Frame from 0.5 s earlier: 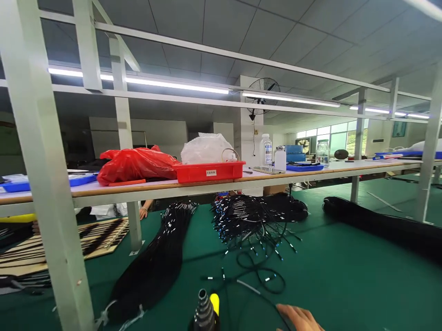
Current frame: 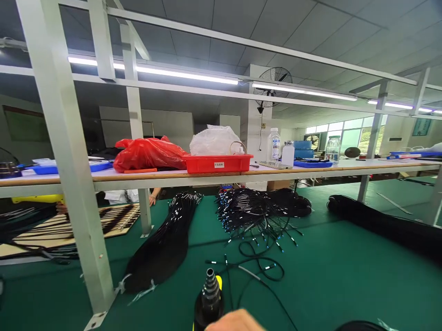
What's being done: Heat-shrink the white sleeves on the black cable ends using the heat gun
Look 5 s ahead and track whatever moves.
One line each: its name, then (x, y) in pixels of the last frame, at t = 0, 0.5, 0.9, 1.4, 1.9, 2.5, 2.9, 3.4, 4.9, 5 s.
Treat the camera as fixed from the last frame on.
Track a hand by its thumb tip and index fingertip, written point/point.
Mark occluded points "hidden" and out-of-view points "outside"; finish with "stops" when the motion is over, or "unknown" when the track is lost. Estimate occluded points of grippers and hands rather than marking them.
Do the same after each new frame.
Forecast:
black cable with white sleeve: hidden (203, 306) (210, 278) (211, 271) (211, 270) (211, 270) (210, 270) stops

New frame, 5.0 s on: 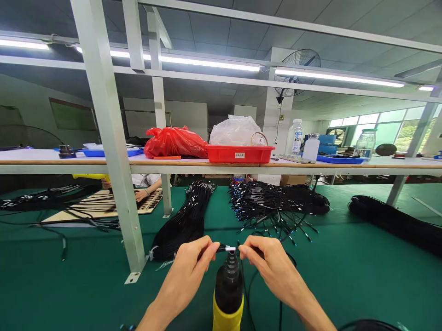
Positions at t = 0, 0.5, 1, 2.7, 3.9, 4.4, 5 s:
black cable with white sleeve: hidden hidden hidden (221, 299) (233, 249) stops
left hand: (221, 241)/(211, 264) (218, 238)/(208, 262) (219, 238)/(208, 263) (217, 304)/(205, 307) (221, 242)/(213, 261) (221, 245)/(217, 254) (221, 244)/(219, 256)
right hand: (242, 244)/(246, 266) (242, 246)/(243, 267) (241, 246)/(245, 271) (241, 307)/(225, 287) (242, 245)/(251, 255) (243, 247)/(243, 258) (244, 248)/(245, 254)

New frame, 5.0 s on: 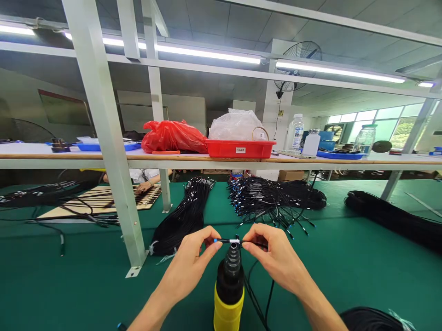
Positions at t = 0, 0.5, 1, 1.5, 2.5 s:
right hand: (245, 242)/(246, 248) (245, 242)/(244, 250) (244, 241)/(247, 255) (243, 242)/(248, 261) (246, 241)/(247, 250)

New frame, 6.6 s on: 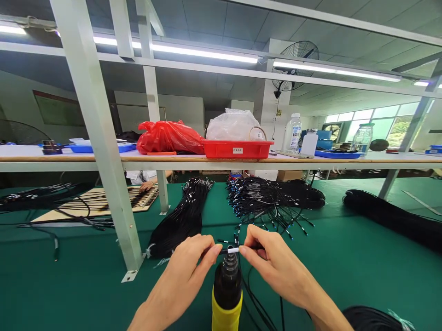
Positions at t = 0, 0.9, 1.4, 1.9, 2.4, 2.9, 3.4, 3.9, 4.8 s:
black cable with white sleeve: (233, 250) (232, 247) (232, 245) (231, 246) (232, 245) (231, 244) (230, 244) (235, 235) hidden
left hand: (220, 246)/(208, 267) (221, 241)/(212, 259) (221, 242)/(216, 254) (220, 238)/(213, 262) (220, 239)/(215, 258) (218, 242)/(218, 247) (219, 239)/(215, 253) (213, 238)/(214, 252) outside
right hand: (243, 246)/(253, 257) (242, 244)/(249, 254) (242, 244)/(245, 255) (243, 246)/(243, 257) (243, 244)/(243, 257) (244, 245)/(243, 251) (242, 244)/(245, 257) (247, 235)/(245, 250) (269, 244)/(266, 240)

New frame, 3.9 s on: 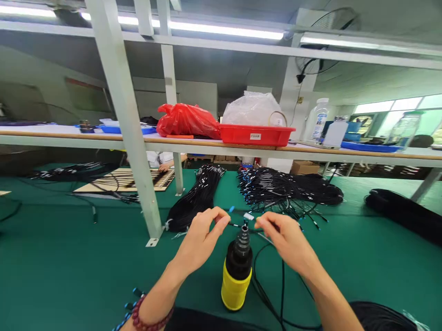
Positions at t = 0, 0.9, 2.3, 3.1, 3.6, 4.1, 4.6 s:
black cable with white sleeve: hidden (169, 292) (245, 226) stops
left hand: (228, 215)/(228, 229) (170, 287)/(165, 300) (234, 217)/(222, 237) (235, 219)/(227, 232) (234, 215)/(228, 238) (233, 219)/(232, 228) (234, 220)/(231, 226)
right hand: (260, 217)/(257, 230) (283, 227)/(278, 225) (254, 223)/(265, 232) (254, 223)/(261, 232) (256, 224)/(258, 237) (255, 225)/(255, 235) (256, 226)/(256, 232)

